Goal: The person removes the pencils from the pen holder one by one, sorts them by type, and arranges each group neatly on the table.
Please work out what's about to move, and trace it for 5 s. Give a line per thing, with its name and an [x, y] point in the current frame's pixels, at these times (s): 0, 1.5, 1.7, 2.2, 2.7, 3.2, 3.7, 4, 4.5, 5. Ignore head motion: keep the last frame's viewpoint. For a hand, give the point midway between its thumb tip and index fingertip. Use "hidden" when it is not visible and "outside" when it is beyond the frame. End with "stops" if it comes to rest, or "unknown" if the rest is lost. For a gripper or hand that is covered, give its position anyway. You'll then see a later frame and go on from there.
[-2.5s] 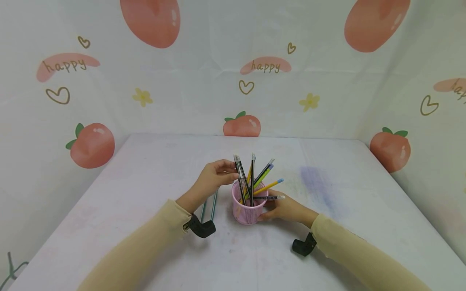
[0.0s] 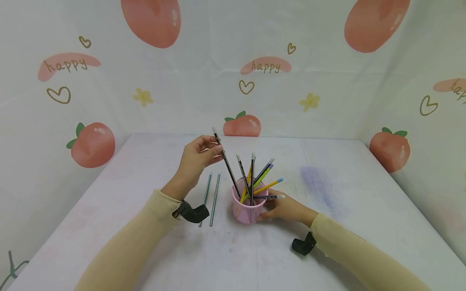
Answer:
black striped pencil: [226, 162] [201, 174] [198, 178] [197, 191] [197, 197] stops
left hand: [218, 146] [199, 155] [197, 160] [197, 173] [198, 180] stops

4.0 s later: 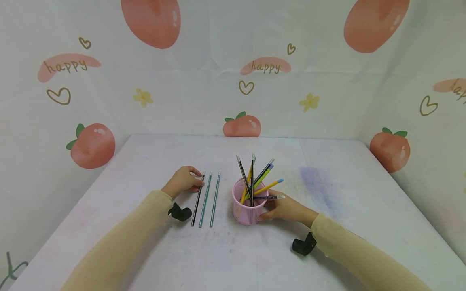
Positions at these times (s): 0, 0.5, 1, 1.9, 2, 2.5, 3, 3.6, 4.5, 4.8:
left hand: [199, 181] [200, 182] [199, 180] [219, 163] [223, 164] [234, 168] [238, 172] [240, 175] [240, 174] [239, 170]

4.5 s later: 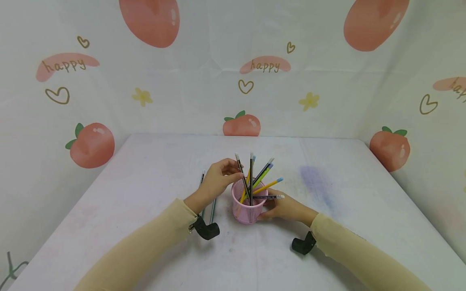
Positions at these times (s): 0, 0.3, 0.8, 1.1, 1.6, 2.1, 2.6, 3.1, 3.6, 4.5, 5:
black striped pencil: [244, 179] [242, 177] [238, 171] [233, 166] [221, 153] [208, 149] [199, 161] [195, 174] [190, 187] [190, 197] [191, 197]
left hand: [240, 173] [238, 169] [230, 157] [225, 152] [211, 139] [199, 132] [193, 143] [193, 156] [190, 168] [192, 181] [192, 181]

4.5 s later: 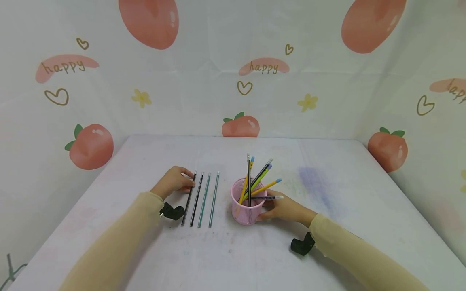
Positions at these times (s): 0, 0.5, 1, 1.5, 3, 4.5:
left hand: [191, 182] [191, 182] [191, 183] [192, 182] [212, 159] [247, 173]

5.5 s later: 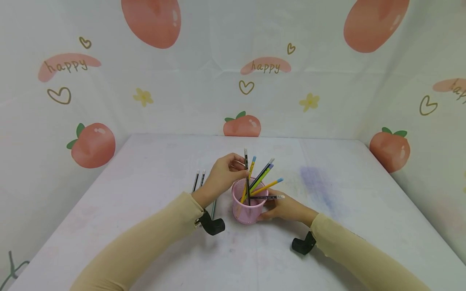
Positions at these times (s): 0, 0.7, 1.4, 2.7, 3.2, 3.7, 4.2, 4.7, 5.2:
black striped pencil: [248, 177] [240, 169] [213, 147] [186, 185] [186, 195] stops
left hand: [246, 169] [236, 155] [205, 130] [185, 169] [187, 180] stops

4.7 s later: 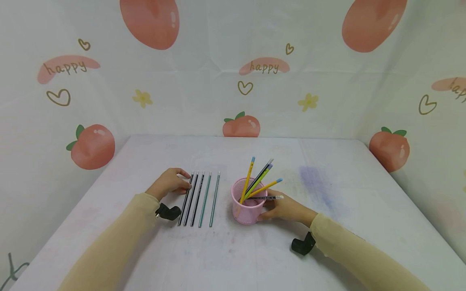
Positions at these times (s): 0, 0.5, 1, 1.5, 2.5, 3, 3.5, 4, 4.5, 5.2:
black pencil with white eraser: [264, 198] [264, 198] [264, 198] [264, 198] [264, 198] [264, 198] [264, 198] [265, 198] [263, 199] [254, 184]
left hand: [187, 184] [187, 184] [187, 184] [189, 171] [236, 165] [254, 188] [263, 199] [265, 201] [264, 203] [256, 179]

